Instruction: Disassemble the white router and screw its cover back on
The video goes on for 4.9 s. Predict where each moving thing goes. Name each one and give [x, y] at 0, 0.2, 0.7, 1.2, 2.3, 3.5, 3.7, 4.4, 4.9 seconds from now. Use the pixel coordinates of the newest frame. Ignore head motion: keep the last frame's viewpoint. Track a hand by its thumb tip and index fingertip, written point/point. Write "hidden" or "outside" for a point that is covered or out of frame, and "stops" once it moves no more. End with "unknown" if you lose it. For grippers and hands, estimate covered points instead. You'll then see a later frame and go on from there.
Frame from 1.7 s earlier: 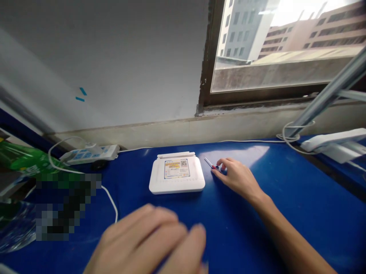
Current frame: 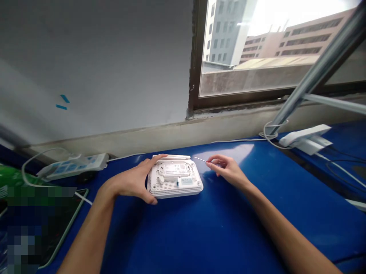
white router: [175, 177] [178, 181] [180, 182] [179, 183] stops
small purple-handled screwdriver: [210, 163] [210, 165] [206, 157] [188, 159] [190, 158] [193, 159] [193, 157] [192, 159] [192, 160]
left hand: [155, 203]/[167, 155] [151, 207]/[166, 162] [177, 204]/[179, 167] [178, 205]/[178, 169] [175, 206]/[177, 167] stops
right hand: [207, 163]/[207, 163] [205, 165]/[206, 166] [205, 160]/[204, 161] [187, 162]/[190, 162] [189, 154]/[179, 149] [189, 158]/[177, 148] [187, 155]/[179, 150] [188, 160]/[177, 153] [188, 160]/[176, 151]

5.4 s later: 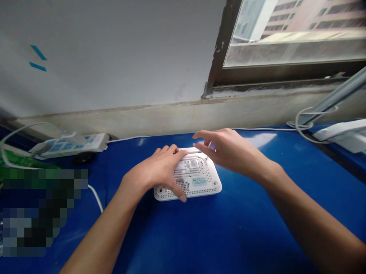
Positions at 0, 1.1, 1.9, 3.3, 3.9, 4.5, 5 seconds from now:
right hand: [200, 147]/[192, 139] [199, 146]/[197, 145] [200, 149]/[197, 148] unknown

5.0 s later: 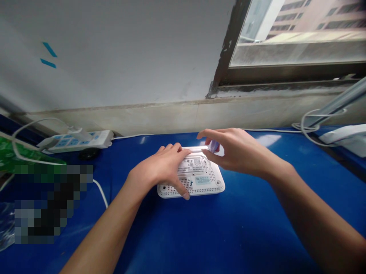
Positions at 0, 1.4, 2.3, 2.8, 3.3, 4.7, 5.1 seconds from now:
white router: [191, 173] [191, 172] [192, 172] [192, 172] [192, 172] [186, 161] [185, 161]
small purple-handled screwdriver: [213, 146] [217, 145] [232, 134] [259, 141] [297, 137] [216, 155] [214, 158]
left hand: [191, 201]/[195, 155] [193, 200]/[195, 155] [205, 160]/[204, 165] [217, 161]/[216, 165] [230, 165]/[227, 167] [197, 181]/[201, 145] [195, 181]/[201, 148]
right hand: [205, 151]/[198, 140] [211, 150]/[196, 134] [220, 140]/[213, 114] [253, 144]/[231, 127] [284, 141]/[265, 115] [211, 157]/[198, 151] [215, 158]/[198, 151]

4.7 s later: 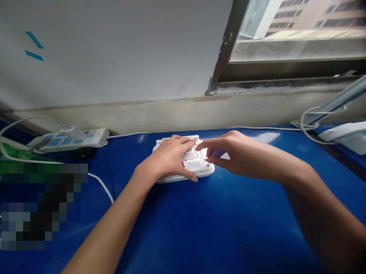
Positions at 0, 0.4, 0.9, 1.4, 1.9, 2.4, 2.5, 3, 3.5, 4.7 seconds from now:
right hand: [210, 156]/[197, 150] [214, 157]/[197, 150] [216, 159]/[194, 147] [211, 156]/[198, 148] [212, 158]/[196, 148] [214, 159]/[204, 152] [214, 159]/[205, 151] [209, 157]/[195, 149] stops

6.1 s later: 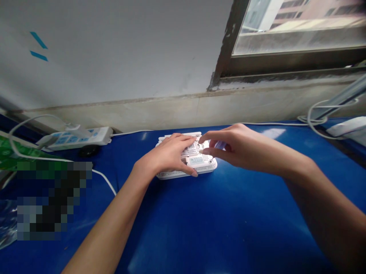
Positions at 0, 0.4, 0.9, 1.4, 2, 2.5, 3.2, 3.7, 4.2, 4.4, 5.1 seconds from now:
small purple-handled screwdriver: [220, 146] [217, 147] [220, 149] [220, 148] [217, 151] [219, 149] [219, 147] [214, 149] [221, 148] [216, 148] [237, 135]
left hand: [197, 176]/[202, 143] [197, 176]/[202, 143] [197, 176]/[202, 141] [197, 176]/[201, 143] [197, 175]/[201, 142] [197, 175]/[202, 142] [196, 176]/[201, 143] [198, 175]/[201, 144] [196, 176]/[201, 142] [196, 176]/[200, 142] [220, 161]/[220, 150]
right hand: [208, 152]/[199, 147] [207, 154]/[200, 147] [210, 151]/[195, 141] [208, 150]/[199, 145] [212, 155]/[193, 142] [213, 154]/[196, 143] [209, 151]/[193, 143] [211, 156]/[193, 145] [213, 153]/[197, 145] [216, 157]/[197, 144] [233, 142]/[216, 124]

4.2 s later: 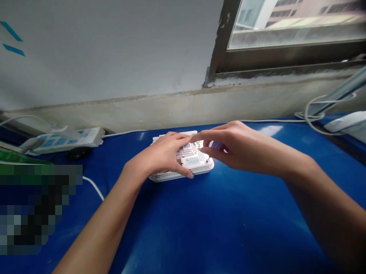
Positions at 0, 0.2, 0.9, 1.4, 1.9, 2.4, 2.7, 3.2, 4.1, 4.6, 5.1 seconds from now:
white router: [182, 157] [181, 157] [182, 156] [182, 156] [182, 156] [182, 156] [180, 157] [181, 157] [190, 154] [190, 150] [190, 150]
small purple-handled screwdriver: [216, 147] [211, 147] [233, 133] [282, 136] [288, 134] [274, 132] [236, 130] [184, 140] [215, 154] [219, 153] [217, 149]
small dark screw: hidden hidden [218, 154] [232, 158] [230, 159] [229, 161] [229, 161] [229, 161] [229, 161] hidden hidden
left hand: [192, 177]/[196, 141] [191, 177]/[196, 141] [216, 161]/[216, 149] [233, 159]/[231, 160] [237, 161]/[236, 160] [225, 160]/[226, 152] [179, 157]/[181, 137] [160, 168]/[156, 147] [192, 187]/[204, 145] [198, 184]/[197, 137] [191, 182]/[193, 136]
right hand: [208, 152]/[191, 145] [212, 156]/[191, 143] [229, 141]/[210, 121] [277, 140]/[254, 126] [281, 140]/[259, 123] [267, 138]/[244, 121] [230, 142]/[213, 112] [178, 150]/[173, 130] [208, 162]/[208, 140] [203, 152]/[213, 154] [206, 151]/[209, 146]

